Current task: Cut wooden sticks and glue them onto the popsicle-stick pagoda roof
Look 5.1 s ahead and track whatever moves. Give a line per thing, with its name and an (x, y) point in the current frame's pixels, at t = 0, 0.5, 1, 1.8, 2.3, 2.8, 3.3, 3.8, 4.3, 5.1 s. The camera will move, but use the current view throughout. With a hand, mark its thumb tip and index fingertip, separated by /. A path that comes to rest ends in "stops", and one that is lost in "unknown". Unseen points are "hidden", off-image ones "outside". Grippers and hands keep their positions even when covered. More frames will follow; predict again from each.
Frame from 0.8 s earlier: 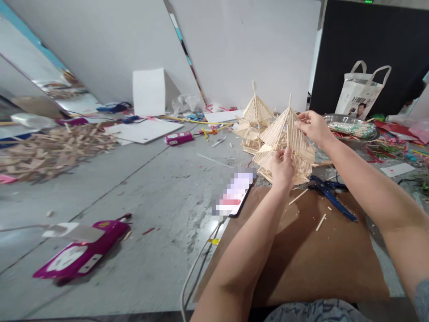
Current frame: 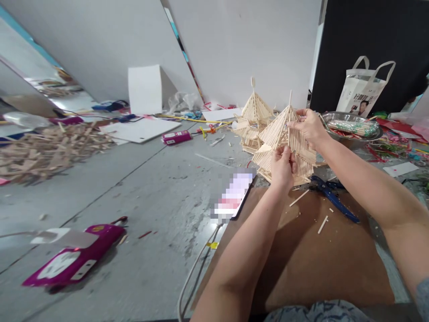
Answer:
short wooden stick: (289, 138) (287, 137) (289, 137) (288, 139) (288, 139) (288, 140) (289, 140) (289, 139) (289, 140) (292, 155)
left hand: (212, 150)/(211, 156) (214, 146)/(212, 155) (215, 146)/(212, 156) (215, 148)/(212, 154) (215, 148)/(211, 154) (209, 153)/(211, 153) (214, 149)/(211, 156) (215, 148)/(212, 155) (215, 149)/(212, 156) (222, 168)/(212, 153)
right hand: (210, 129)/(220, 119) (209, 130)/(220, 120) (209, 131)/(220, 120) (211, 132)/(220, 120) (211, 133)/(220, 120) (210, 131)/(220, 120) (209, 131)/(220, 120) (210, 132)/(220, 120) (210, 131)/(219, 120) (243, 150)/(242, 147)

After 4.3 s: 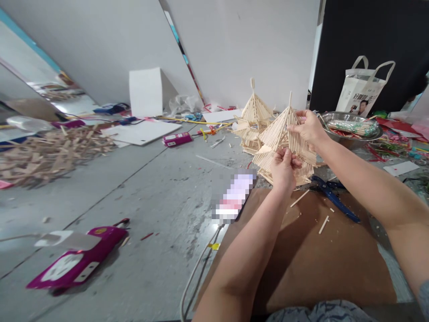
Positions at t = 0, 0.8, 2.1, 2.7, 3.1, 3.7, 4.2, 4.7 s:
short wooden stick: (289, 140) (293, 155) (325, 214) (317, 205) (313, 202) (316, 208) (321, 215) (333, 229)
blue cutting pliers: (330, 191) (330, 191) (330, 191) (333, 194) (342, 185) (339, 190) (339, 184) (344, 193)
left hand: (215, 149)/(212, 157) (223, 169)/(212, 153) (235, 217)/(235, 219) (233, 212)/(231, 216) (229, 210)/(230, 214) (234, 214)/(236, 216) (238, 221)/(239, 226) (246, 229)/(250, 232)
right hand: (210, 132)/(219, 121) (243, 150)/(242, 148) (248, 211)/(242, 207) (261, 209)/(264, 208) (268, 198)/(271, 195) (277, 206)/(280, 205) (270, 223)/(248, 204) (275, 211)/(244, 208)

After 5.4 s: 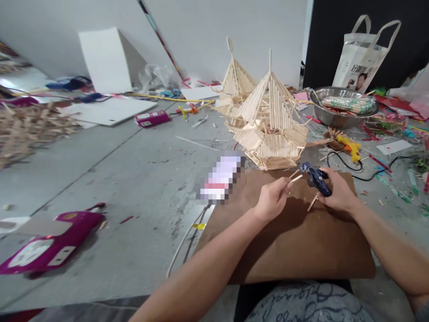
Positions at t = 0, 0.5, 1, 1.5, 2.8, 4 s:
right hand: (243, 196)/(239, 176) (239, 202)/(234, 184) (240, 203)/(235, 185) (244, 200)/(236, 185) (241, 198)/(240, 187) (245, 187)/(247, 179)

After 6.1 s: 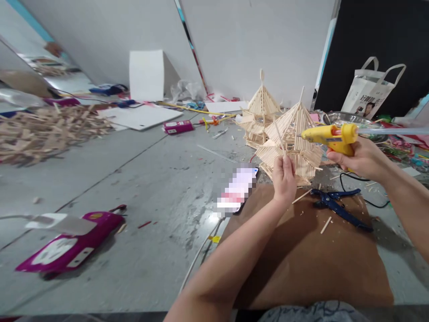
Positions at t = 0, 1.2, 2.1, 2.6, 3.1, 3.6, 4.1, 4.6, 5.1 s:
short wooden stick: (280, 139) (282, 141) (288, 138) (291, 139) (294, 139) (295, 138) (295, 139) (296, 138) (296, 135)
yellow hot glue gun: hidden (322, 138) (334, 134) (345, 137) (345, 138) (346, 138) (369, 155) (346, 130) (334, 112)

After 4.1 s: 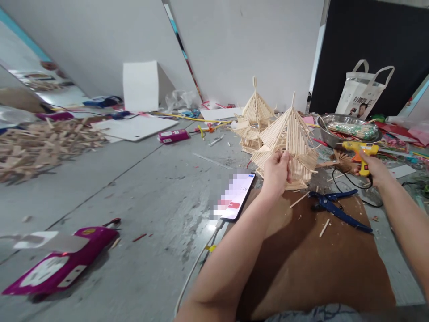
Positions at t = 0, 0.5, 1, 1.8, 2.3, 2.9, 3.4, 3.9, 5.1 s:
yellow hot glue gun: (361, 152) (334, 129) (319, 113) (319, 112) (318, 119) (319, 115) (320, 132) hidden (354, 164)
right hand: (277, 155)/(278, 162) (249, 154)/(255, 157) (233, 141)/(243, 144) (234, 141)/(246, 145) (233, 145)/(243, 147) (234, 142)/(245, 144) (238, 158)/(252, 163) unknown

